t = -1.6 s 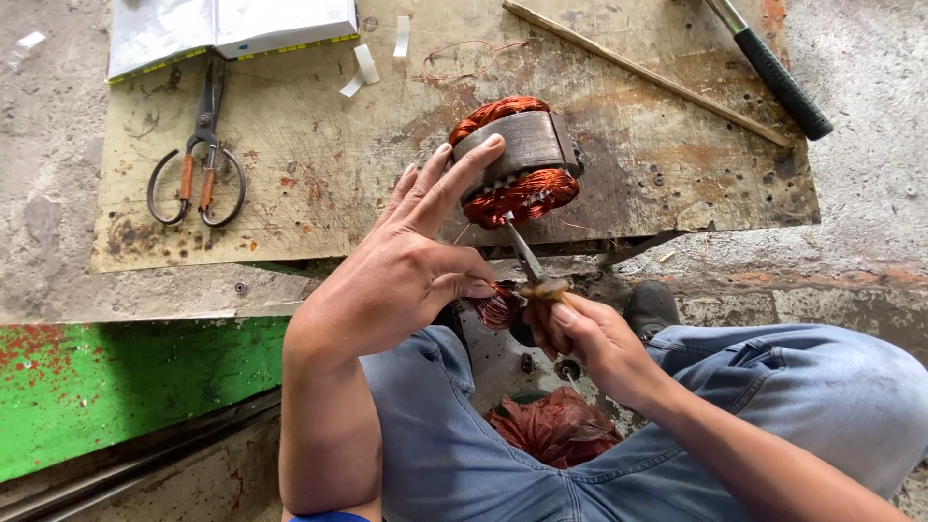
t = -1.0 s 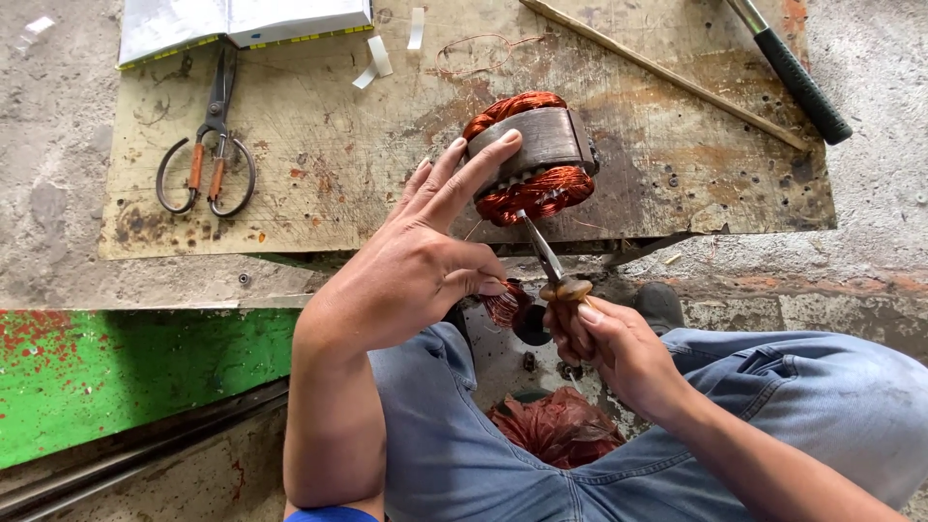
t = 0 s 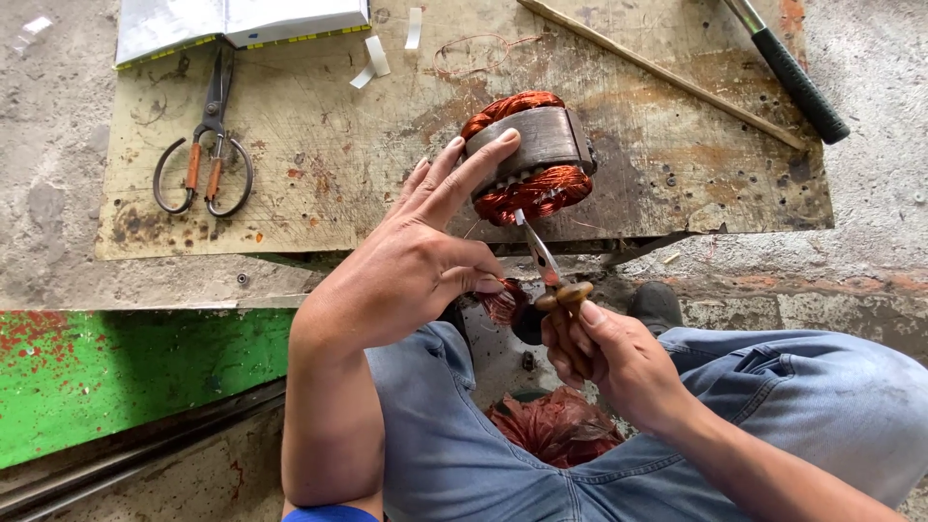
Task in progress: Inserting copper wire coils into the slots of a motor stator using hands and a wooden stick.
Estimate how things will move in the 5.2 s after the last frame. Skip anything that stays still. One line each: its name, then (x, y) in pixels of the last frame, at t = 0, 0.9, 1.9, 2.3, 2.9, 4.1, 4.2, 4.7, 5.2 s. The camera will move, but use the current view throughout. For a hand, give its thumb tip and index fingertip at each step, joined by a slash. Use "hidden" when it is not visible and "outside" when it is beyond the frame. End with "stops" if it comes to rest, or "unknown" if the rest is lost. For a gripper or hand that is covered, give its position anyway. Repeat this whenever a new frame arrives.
motor stator with copper windings: (528, 155) (528, 159) (557, 147) (557, 147) (557, 147) (557, 147) (557, 147) (557, 147) (560, 158)
orange-handled long-nose pliers: (558, 290) (731, 93) (737, 88) stops
copper wire coil: (503, 302) (510, 301) (625, 297) (627, 347) (591, 301) (626, 245) (627, 243) (624, 243) (612, 236)
folded white insulation strip: (519, 218) (658, 125) stops
left hand: (494, 277)/(509, 298) (491, 280)/(511, 305) (640, 292)/(622, 266) (605, 327)/(614, 310) (582, 297)/(620, 237) (572, 247)/(591, 209) (569, 246)/(587, 209) (582, 254)/(594, 203) (612, 106)/(576, 67)
right hand: (586, 306)/(546, 328) (724, 149)/(760, 119) (632, 301)/(623, 279) (661, 371)/(607, 371) (598, 327)/(582, 333) (636, 264)/(616, 271) (645, 259)/(623, 271) (625, 265)/(611, 263) (609, 275)/(601, 252)

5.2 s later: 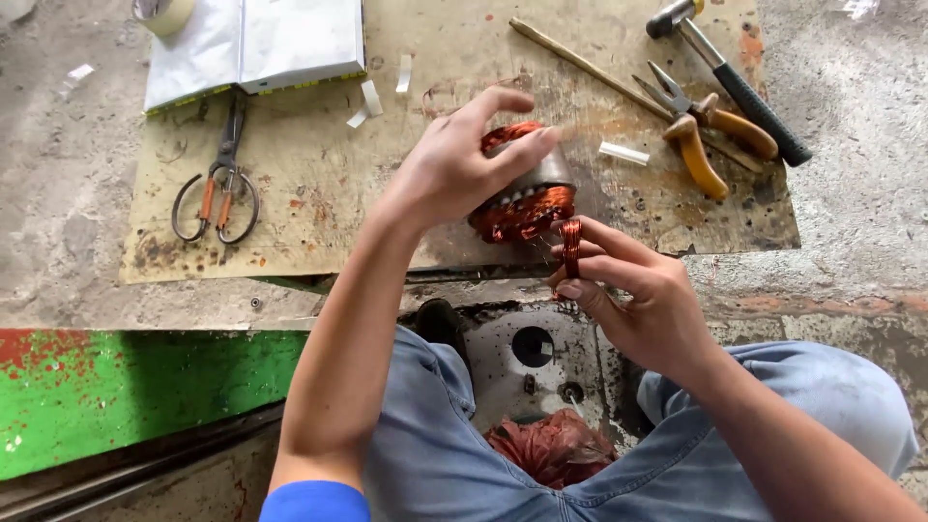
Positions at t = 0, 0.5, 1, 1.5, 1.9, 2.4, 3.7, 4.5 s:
motor stator with copper windings: (522, 184) (493, 194) (497, 199) (513, 187) (510, 198) (498, 201) (487, 204) (461, 223)
copper wire coil: (570, 254) (555, 267) (556, 270) (562, 253) (561, 209) hidden (567, 205) (557, 223)
left hand: (553, 140)/(533, 105) (477, 176)/(518, 166) (544, 183)/(551, 165) (517, 154)/(544, 137) (494, 158)/(507, 134) (493, 178)/(499, 176) (494, 212)/(498, 202) (456, 208)/(432, 228)
right hand: (568, 289)/(561, 268) (559, 307)/(552, 294) (563, 306)/(556, 294) (558, 298)/(559, 278) (557, 254)/(576, 246) (554, 249)/(567, 245) (569, 237)/(574, 236) (565, 243)/(553, 227)

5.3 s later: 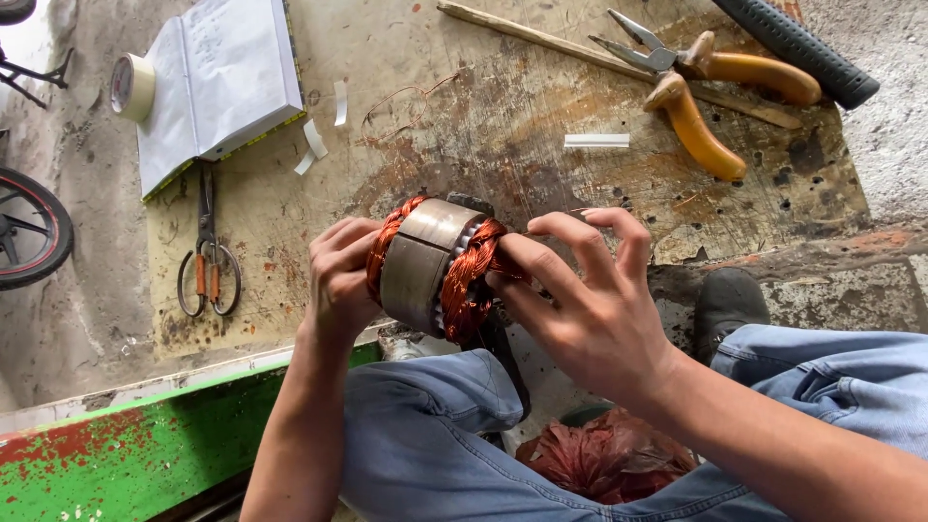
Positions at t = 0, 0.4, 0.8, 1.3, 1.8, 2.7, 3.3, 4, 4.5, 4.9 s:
motor stator with copper windings: (432, 267) (430, 265) (429, 264) (432, 264) (428, 266) (428, 261) (431, 258) (429, 262) (439, 249) (434, 259)
long wooden stick: (619, 65) (619, 65) (619, 65) (619, 65) (619, 65) (619, 65) (619, 65) (619, 65) (619, 65) (584, 42)
right hand: (488, 279)/(502, 276) (504, 279)/(497, 266) (487, 289)/(499, 278) (484, 286)/(500, 272) (497, 275)/(493, 268) (492, 281)/(495, 270) (493, 277)/(487, 266) (495, 272)/(483, 262) (536, 276)/(527, 266) (614, 64)/(638, 85)

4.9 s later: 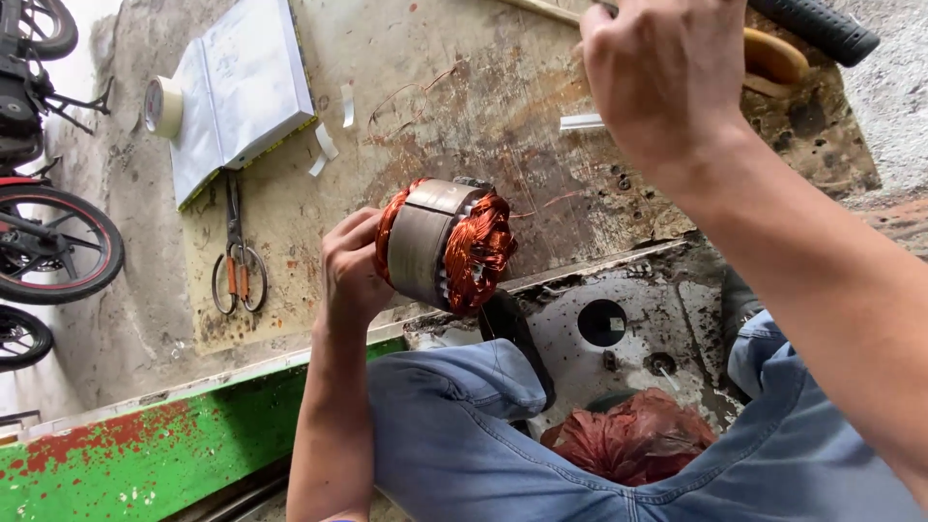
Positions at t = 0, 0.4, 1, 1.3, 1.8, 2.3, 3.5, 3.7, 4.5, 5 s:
long wooden stick: (577, 20) (555, 27) (519, 59) (494, 82) (451, 121) (649, 62) (729, 326) (737, 314) (731, 311) (730, 337)
right hand: (608, 39)/(633, 58) (613, 30)/(603, 14) unknown

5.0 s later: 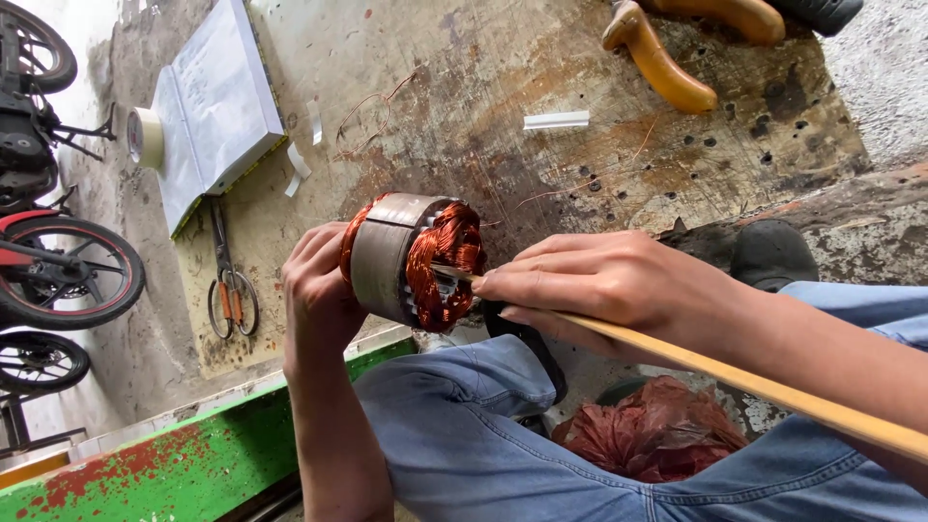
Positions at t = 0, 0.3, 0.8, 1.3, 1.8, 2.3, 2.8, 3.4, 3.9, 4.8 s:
long wooden stick: (693, 361) (691, 363) (686, 345) (689, 329) (687, 364) (693, 326) (693, 329) (725, 140) (487, 150) (487, 150)
left hand: (365, 248)/(368, 274) (404, 258)/(391, 249) (381, 246)/(372, 270) (386, 253)/(368, 263) (389, 260)/(379, 272) (408, 293)/(383, 292) (416, 291)/(376, 304) (419, 297)/(386, 293) (416, 302)/(393, 286) (419, 301)/(398, 279)
right hand: (524, 325)/(475, 287) (528, 327)/(486, 296) (525, 320)/(483, 289) (533, 315)/(494, 284) (520, 321)/(475, 289) (538, 310)/(496, 284) (520, 306)/(482, 283) (750, 97)/(699, 141) (472, 244)/(493, 198) (462, 277)/(459, 268)

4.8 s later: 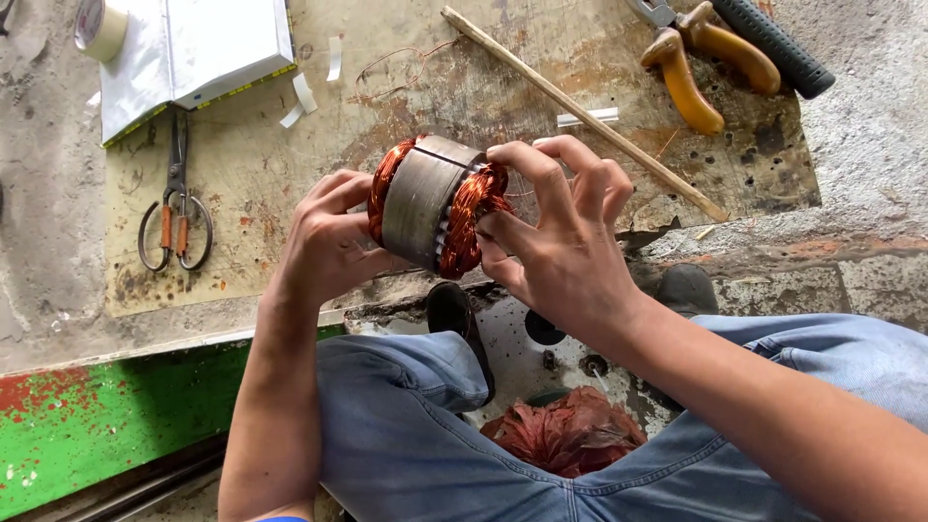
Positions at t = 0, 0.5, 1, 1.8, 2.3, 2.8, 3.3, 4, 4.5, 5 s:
folded white insulation strip: (587, 117) (587, 117) (578, 118) (599, 57) (576, 125) (562, 166) (483, 231) (485, 234) (479, 234) (474, 232)
right hand: (476, 237)/(487, 221) (493, 248)/(472, 237) (600, 116)/(593, 92) (622, 37)/(628, 46) (583, 136)/(581, 110) (578, 189)/(580, 166) (490, 257)/(489, 233) (495, 246)/(492, 225) (492, 252)/(493, 238) (496, 260)/(477, 232)

